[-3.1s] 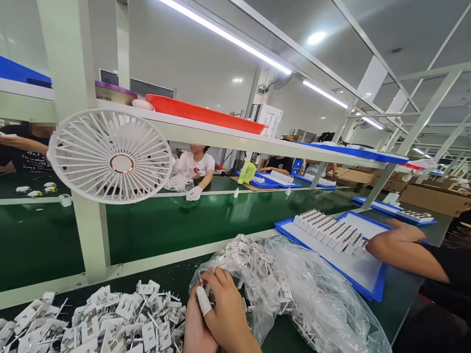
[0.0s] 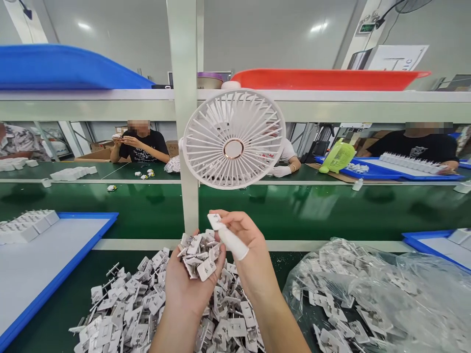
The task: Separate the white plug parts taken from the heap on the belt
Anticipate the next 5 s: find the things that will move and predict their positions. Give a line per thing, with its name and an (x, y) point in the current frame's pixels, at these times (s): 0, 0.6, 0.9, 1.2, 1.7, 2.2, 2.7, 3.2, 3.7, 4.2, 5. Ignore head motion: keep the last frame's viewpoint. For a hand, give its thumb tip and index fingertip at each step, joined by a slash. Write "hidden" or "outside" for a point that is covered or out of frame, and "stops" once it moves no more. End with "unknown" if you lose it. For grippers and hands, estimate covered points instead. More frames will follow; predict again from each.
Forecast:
handful of white plug parts: (199, 255) (174, 247) (161, 245) (165, 246) (166, 246) (166, 246) (165, 246) (163, 246) (163, 246) (162, 246) (164, 249)
white two-pin plug part: (215, 222) (233, 219) (231, 223) (227, 229) (220, 229) (223, 232) (222, 230) (218, 245) (215, 246) (213, 247) (218, 251)
left hand: (193, 241)/(194, 230) (167, 242)/(172, 225) (153, 242)/(159, 224) (157, 242)/(164, 224) (159, 241)/(164, 224) (159, 241)/(164, 224) (158, 241)/(163, 224) (155, 239)/(162, 223) (157, 239)/(163, 223) stops
right hand: (220, 229)/(223, 224) (241, 219)/(231, 215) (240, 219)/(233, 221) (236, 217)/(235, 229) (219, 232)/(215, 214) (220, 237)/(214, 219) (217, 233)/(216, 217) (219, 258)/(206, 221) (215, 256)/(204, 224) (216, 260)/(205, 222) (222, 266)/(208, 224)

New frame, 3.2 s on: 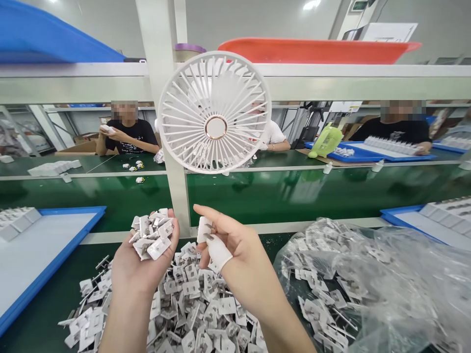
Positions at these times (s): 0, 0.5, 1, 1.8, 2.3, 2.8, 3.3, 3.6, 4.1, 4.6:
handful of white plug parts: (152, 234) (152, 234) (151, 234) (152, 237) (153, 238) (161, 242) (168, 245) (178, 240) (173, 236) (172, 230)
white two-pin plug part: (205, 229) (201, 230) (199, 231) (204, 235) (202, 236) outside outside hidden hidden hidden
right hand: (206, 242)/(191, 205) (202, 240)/(189, 209) (202, 244)/(192, 207) (209, 249)/(193, 209) (204, 253)/(191, 211) outside outside (184, 257)/(181, 257) (189, 248)/(179, 243) (180, 250)/(173, 242)

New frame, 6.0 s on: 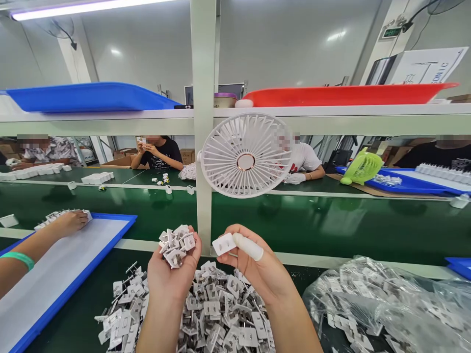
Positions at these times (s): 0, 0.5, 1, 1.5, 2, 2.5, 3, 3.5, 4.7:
handful of white plug parts: (177, 245) (183, 246) (201, 253) (207, 258) (211, 258) (197, 254) (187, 250) (199, 258) (203, 258)
white two-pin plug part: (224, 244) (206, 273) hidden hidden hidden hidden hidden hidden hidden
white two-pin plug part: hidden hidden hidden hidden (225, 240) (239, 243) (229, 264) (234, 254) hidden
white two-pin plug part: hidden hidden hidden hidden hidden (207, 239) (197, 237) (210, 242) (216, 242)
left hand: (171, 241)/(172, 227) (177, 241)/(179, 228) (196, 243)/(197, 236) (201, 247)/(203, 236) (205, 248)/(207, 238) (190, 247)/(194, 234) (180, 245)/(184, 231) (188, 249)/(194, 234) (199, 246)/(201, 232)
right hand: (231, 231)/(226, 237) (221, 280)/(214, 279) (226, 249)/(217, 250) (230, 247)/(225, 243) (240, 241)/(237, 247) (249, 238)/(250, 247) (238, 258)/(237, 264) (241, 243)/(242, 251) (229, 248)/(220, 252)

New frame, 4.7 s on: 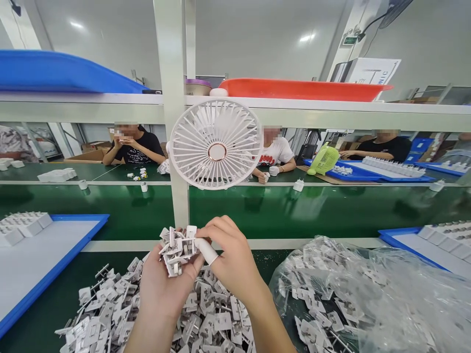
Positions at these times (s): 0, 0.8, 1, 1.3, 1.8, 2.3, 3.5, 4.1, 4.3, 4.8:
handful of white plug parts: (178, 250) (190, 253) (189, 253) (182, 251) (177, 250) (165, 250) (208, 269) stops
white two-pin plug part: (191, 233) (203, 235) (212, 225) (209, 222) (205, 228) hidden hidden hidden hidden hidden
left hand: (173, 239)/(176, 225) (184, 241)/(186, 230) (181, 242)/(186, 230) (174, 239)/(178, 230) (170, 239)/(172, 229) (160, 243)/(161, 227) (210, 242)/(214, 244) (208, 242)/(213, 242) (206, 241)/(212, 240) (204, 243)/(209, 240)
right hand: (203, 238)/(194, 243) (210, 230)/(204, 234) (218, 219)/(213, 222) (218, 236)/(214, 231) (212, 237)/(217, 212) (215, 274)/(201, 272) (219, 250)/(200, 240) (221, 250)/(200, 237) (223, 249)/(201, 234) (218, 246)/(200, 234)

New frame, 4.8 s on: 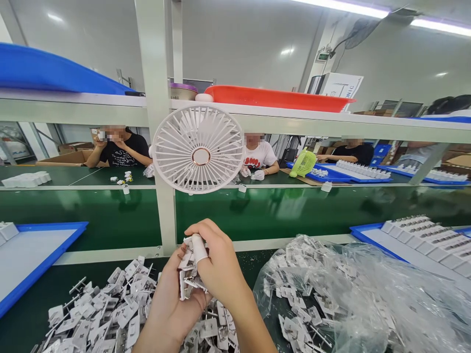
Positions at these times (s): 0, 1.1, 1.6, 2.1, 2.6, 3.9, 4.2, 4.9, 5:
handful of white plug parts: (190, 272) (188, 275) (184, 268) (181, 262) (144, 262) (179, 273) (183, 273) (171, 272) (168, 271)
white two-pin plug part: hidden hidden (203, 223) (201, 221) (200, 232) hidden hidden hidden hidden
white two-pin plug part: hidden hidden hidden hidden hidden hidden (185, 246) (204, 227) (206, 226)
right hand: (203, 249)/(184, 238) (196, 248)/(184, 239) (202, 231)/(196, 215) (204, 219)/(200, 211) (208, 225)/(198, 218) (192, 255)/(177, 249) (197, 243)/(188, 246) (204, 227)/(213, 227) (204, 228)/(214, 223)

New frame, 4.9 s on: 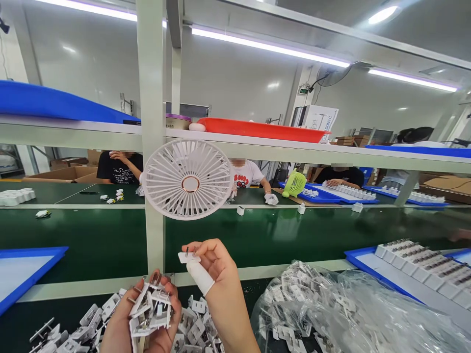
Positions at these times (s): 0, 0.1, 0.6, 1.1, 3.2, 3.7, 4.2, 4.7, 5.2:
handful of white plug parts: (150, 310) (147, 309) (139, 308) (137, 311) (163, 310) (161, 308) (166, 309) (160, 306) (129, 292)
white two-pin plug part: hidden hidden hidden hidden (164, 276) (165, 271) (171, 270) (175, 262) hidden
left hand: (149, 284)/(155, 273) (147, 285)/(151, 273) (141, 283)/(145, 272) (141, 281)/(144, 269) (164, 283)/(163, 276) (160, 276)/(162, 268) (162, 271)/(166, 265) (153, 272)/(154, 263) (128, 270)/(125, 261)
right hand: (189, 257)/(198, 257) (189, 258)/(199, 252) (194, 263)/(199, 245) (171, 323)/(159, 312) (180, 284)/(165, 274) (172, 275)/(162, 250) (169, 275)/(161, 267) (181, 265)/(173, 253) (168, 305)/(147, 312)

